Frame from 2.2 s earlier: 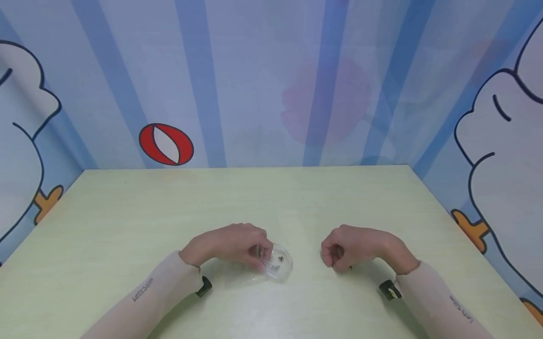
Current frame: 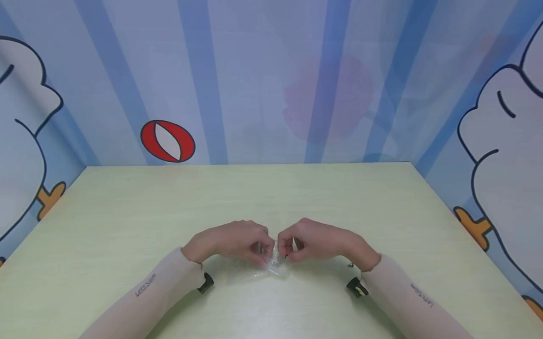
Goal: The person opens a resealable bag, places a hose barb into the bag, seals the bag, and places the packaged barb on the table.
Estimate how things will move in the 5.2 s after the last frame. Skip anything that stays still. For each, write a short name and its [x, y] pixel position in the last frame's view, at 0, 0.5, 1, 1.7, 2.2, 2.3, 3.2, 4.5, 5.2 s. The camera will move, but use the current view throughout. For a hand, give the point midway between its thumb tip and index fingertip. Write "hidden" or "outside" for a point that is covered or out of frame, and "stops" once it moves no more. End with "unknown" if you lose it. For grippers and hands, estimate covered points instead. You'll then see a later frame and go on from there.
small metal hose barb: hidden hidden [350, 250] [350, 250] [350, 250] [350, 250] [345, 245] [317, 246] [300, 251]
right hand: [285, 250] [287, 249] [294, 244] [312, 237] [327, 240] [329, 242] [341, 241] [317, 239] [301, 244]

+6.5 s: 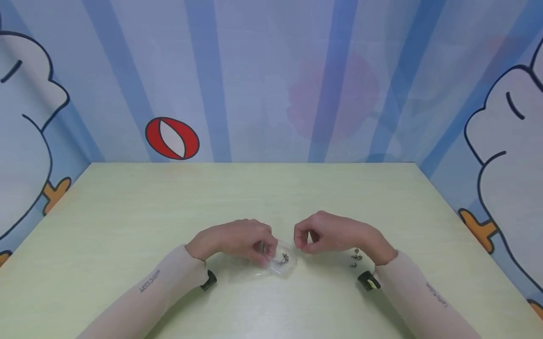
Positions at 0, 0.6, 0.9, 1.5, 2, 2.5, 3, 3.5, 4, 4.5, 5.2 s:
small metal hose barb: [354, 266] [354, 266] [354, 266] [354, 266] [354, 266] [350, 265] [344, 266] [337, 264] [318, 252] [303, 251] [285, 259]
right hand: [300, 242] [319, 245] [326, 249] [341, 251] [349, 257] [349, 256] [343, 257] [335, 256] [317, 245] [303, 245] [287, 251]

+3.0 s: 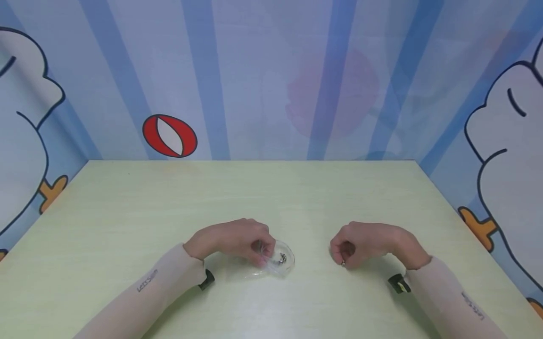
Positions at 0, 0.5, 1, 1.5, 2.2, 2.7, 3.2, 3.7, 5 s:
small metal hose barb: [343, 265] [335, 263] [316, 251] [301, 250] [283, 258] hidden hidden hidden hidden
right hand: [341, 256] [333, 255] [315, 244] [301, 243] [285, 249] [286, 246] [293, 242] [307, 240] [345, 241]

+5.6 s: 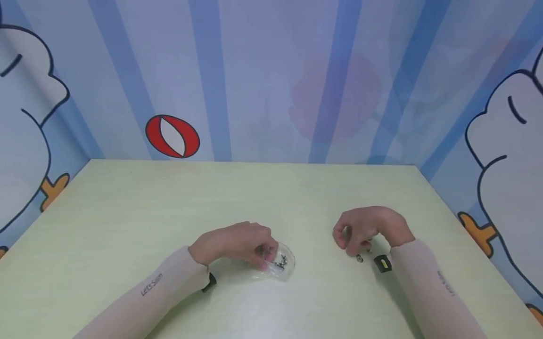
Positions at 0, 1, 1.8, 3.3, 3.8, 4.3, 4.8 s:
small metal hose barb: [346, 250] [321, 251] [299, 257] hidden hidden hidden hidden
right hand: [345, 244] [322, 244] [300, 250] [299, 247] [313, 246] [326, 240] [341, 238]

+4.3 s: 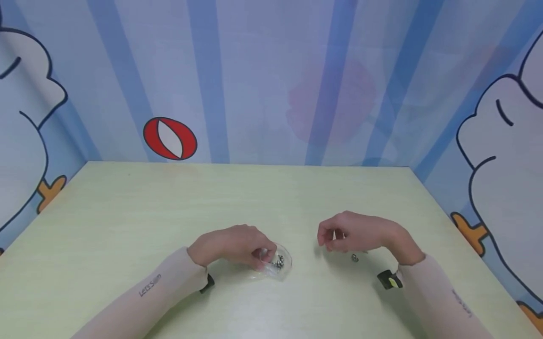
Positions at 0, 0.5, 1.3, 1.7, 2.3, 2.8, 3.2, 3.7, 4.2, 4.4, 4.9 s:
small metal hose barb: [354, 255] [354, 255] [352, 255] [347, 254] [337, 253] [323, 247] [317, 245] [314, 251] [312, 253] [311, 253] [303, 256]
right hand: [321, 240] [336, 238] [347, 250] [346, 248] [337, 246] [324, 243] [314, 242] [312, 245] [310, 247] [310, 247] [303, 248]

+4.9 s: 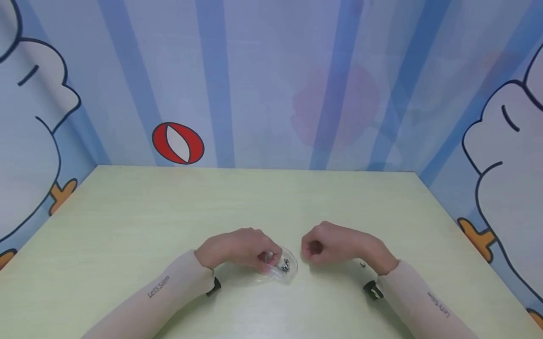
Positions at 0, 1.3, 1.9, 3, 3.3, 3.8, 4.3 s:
small metal hose barb: [309, 260] [294, 260] hidden hidden hidden hidden hidden
small metal hose barb: [362, 265] [362, 265] [362, 265] [362, 265] [362, 265] [357, 263] [351, 263]
right hand: [309, 252] [296, 253] [314, 249] [352, 251] [357, 253] [357, 254] [351, 254]

